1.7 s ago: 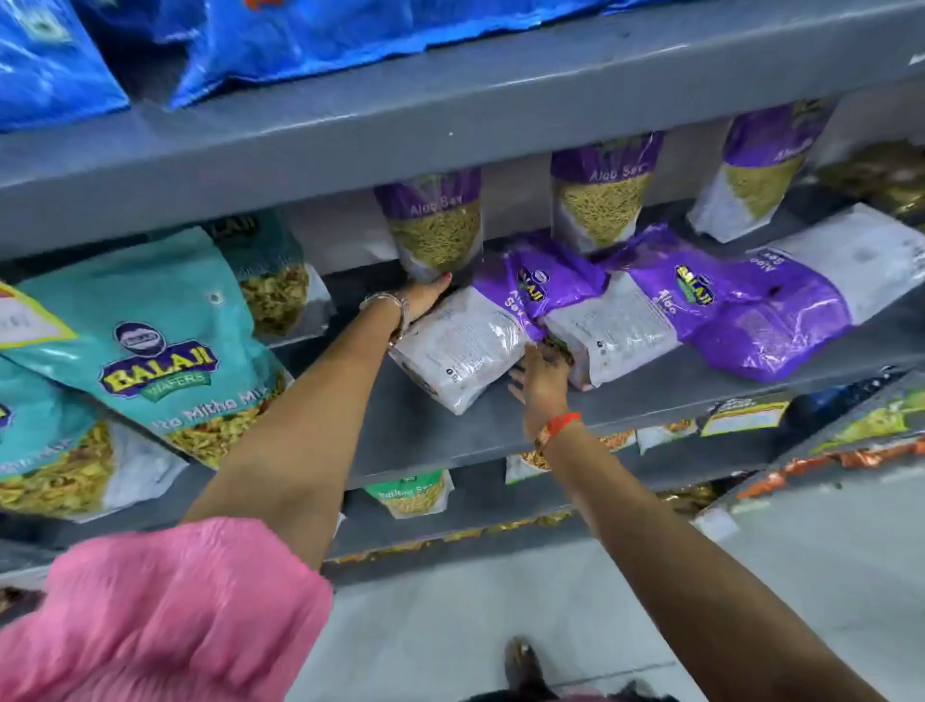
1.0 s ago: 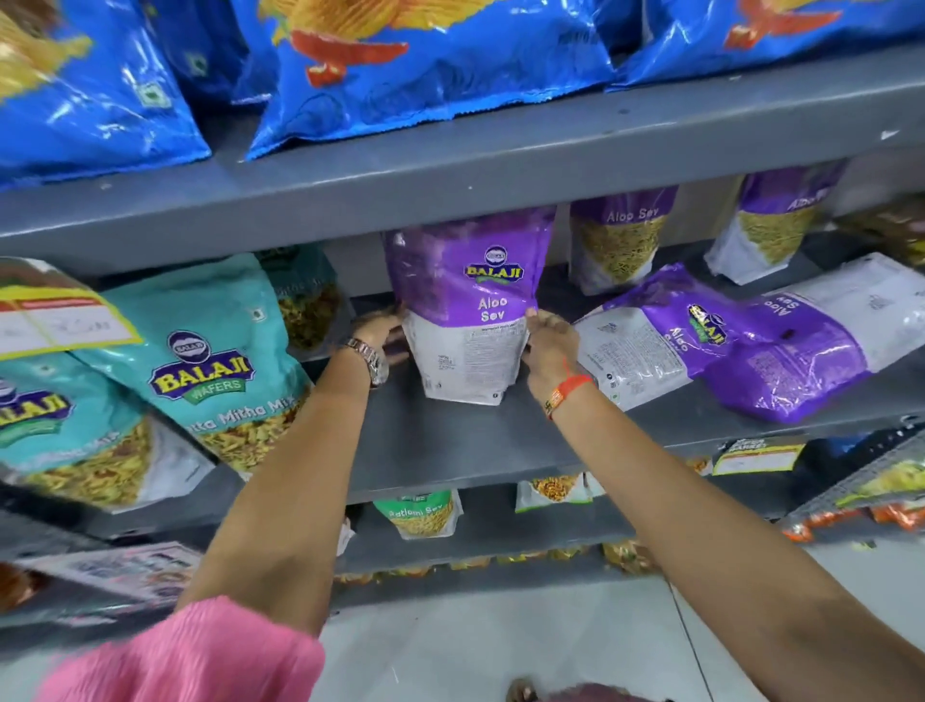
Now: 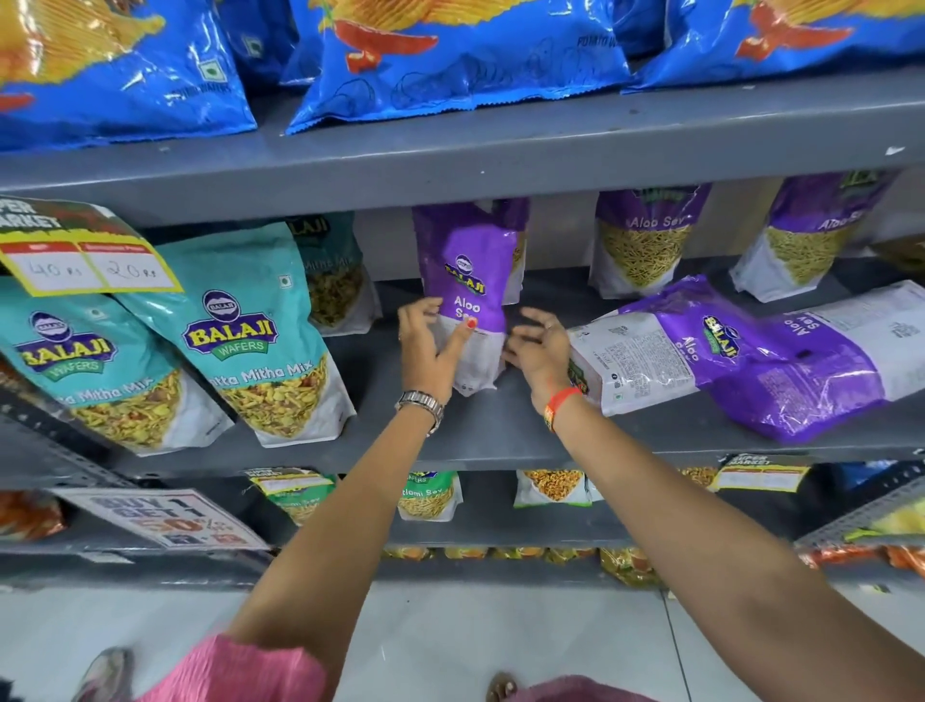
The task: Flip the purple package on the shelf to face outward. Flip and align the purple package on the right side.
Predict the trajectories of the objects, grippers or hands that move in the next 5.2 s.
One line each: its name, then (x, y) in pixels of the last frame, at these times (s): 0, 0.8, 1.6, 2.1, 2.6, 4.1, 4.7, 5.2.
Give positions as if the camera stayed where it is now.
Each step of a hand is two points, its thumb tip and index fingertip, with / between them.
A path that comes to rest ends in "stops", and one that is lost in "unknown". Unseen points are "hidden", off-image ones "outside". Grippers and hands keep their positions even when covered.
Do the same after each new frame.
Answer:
purple Balaji Aloo Sev pouch: (467, 294) (433, 297) (441, 294) (445, 311) (444, 319) (428, 320) stops
purple Balaji Aloo Sev pouch: (665, 349) (665, 349) (665, 349) (665, 349) (665, 349) (666, 284) (633, 271) (651, 276)
left hand: (472, 320)/(440, 305) (380, 297)/(368, 299) (383, 291)/(394, 301) (386, 323)/(394, 325) (385, 364)/(377, 363) (586, 264)/(594, 261) (571, 270)/(576, 268) (681, 286)/(644, 274)
right hand: (506, 340)/(518, 316) (505, 268)/(503, 260) (505, 264)/(485, 269) (514, 299)/(494, 301) (529, 320)/(518, 321) (737, 282)/(744, 276) (712, 251)/(705, 251) (674, 302)/(691, 280)

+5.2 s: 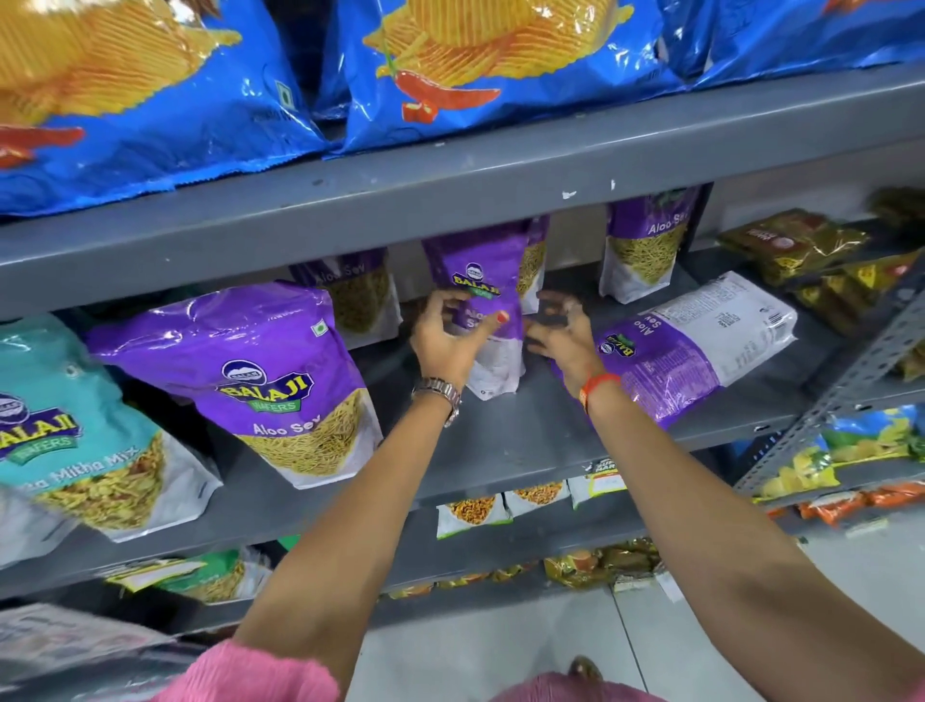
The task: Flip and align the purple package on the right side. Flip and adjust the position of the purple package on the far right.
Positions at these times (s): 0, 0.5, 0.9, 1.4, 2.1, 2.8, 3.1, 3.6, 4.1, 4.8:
purple Balaji Aloo Sev pouch: (484, 304) (462, 313) (464, 312) (466, 315) (463, 340) (456, 337) stops
purple Balaji Aloo Sev pouch: (687, 347) (687, 347) (687, 347) (687, 347) (687, 347) (649, 350) (648, 353) (639, 364) (618, 328) (603, 280)
left hand: (505, 312)/(474, 304) (405, 320)/(404, 316) (392, 309)/(388, 302) (405, 306)/(411, 317) (396, 349)/(393, 353) (596, 373)/(565, 380) (657, 359)/(671, 368) (686, 391)/(692, 388) (636, 379)/(628, 387) (578, 278)/(562, 281)
right hand: (517, 324)/(534, 298) (512, 278)/(519, 264) (517, 280)/(514, 277) (516, 279)/(503, 281) (518, 322)/(507, 329) (687, 364)/(685, 332) (688, 299)/(662, 291) (632, 309)/(623, 318) (650, 268)/(641, 273) (703, 266)/(710, 265)

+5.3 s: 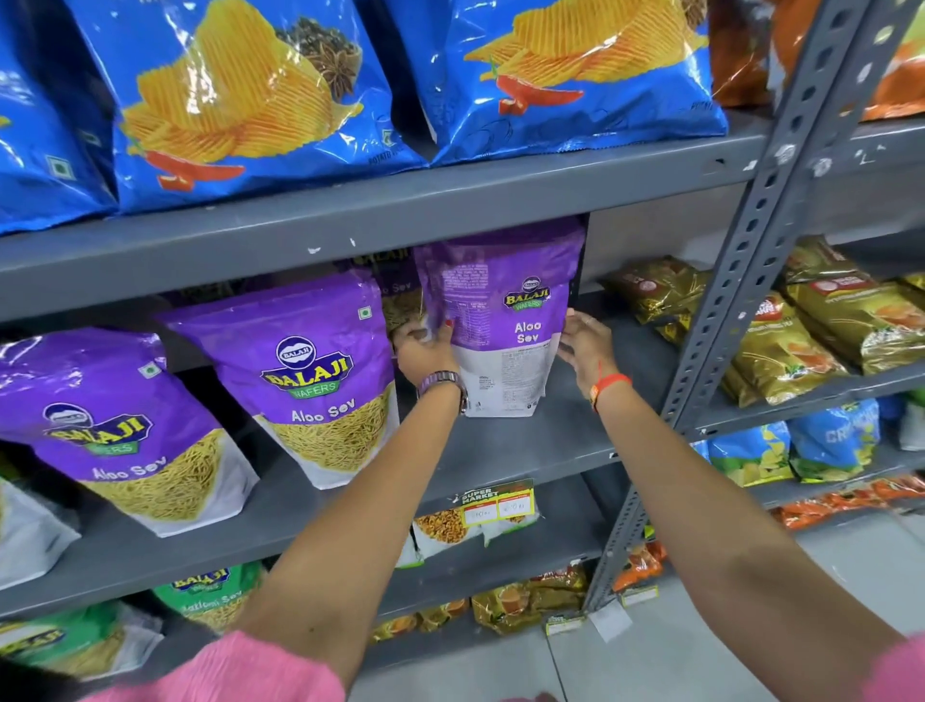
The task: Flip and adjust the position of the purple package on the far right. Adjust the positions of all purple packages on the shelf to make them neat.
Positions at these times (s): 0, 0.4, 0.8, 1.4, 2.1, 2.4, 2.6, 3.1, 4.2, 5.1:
purple Balaji Aloo Sev pouch: (308, 376) (308, 376) (308, 376) (308, 376) (308, 376) (308, 376) (308, 376) (308, 376) (308, 376) (362, 373)
purple Balaji Aloo Sev pouch: (502, 318) (494, 324) (479, 327) (481, 324) (484, 335) (492, 351) (491, 350) (515, 346) (585, 334) (585, 334)
left hand: (449, 321)/(428, 323) (532, 370)/(496, 338) (442, 352)/(434, 343) (420, 331)/(410, 332) (428, 342)/(441, 355) (427, 367)/(436, 375) (418, 372)/(435, 383) (458, 376)/(471, 384) (305, 442)/(298, 458) (331, 388)/(322, 397)
right hand: (560, 312)/(555, 314) (517, 377)/(509, 375) (541, 317)/(539, 306) (535, 305)/(532, 305) (539, 312)/(514, 321) (551, 337)/(524, 342) (546, 343)/(520, 347) (573, 345)/(550, 354) (451, 438)/(476, 424) (409, 372)/(417, 374)

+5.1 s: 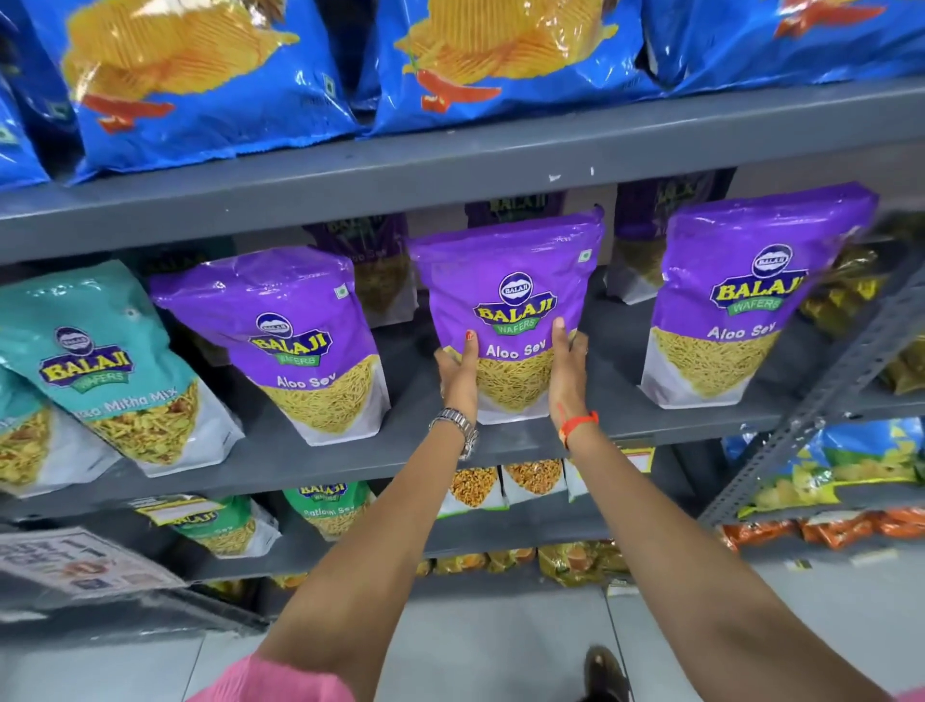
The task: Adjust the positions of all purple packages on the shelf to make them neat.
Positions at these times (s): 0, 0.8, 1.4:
left hand: (474, 329)/(458, 337) (285, 397)/(260, 397) (248, 359)/(258, 368)
right hand: (554, 320)/(554, 324) (381, 377)/(402, 360) (321, 340)/(355, 334)

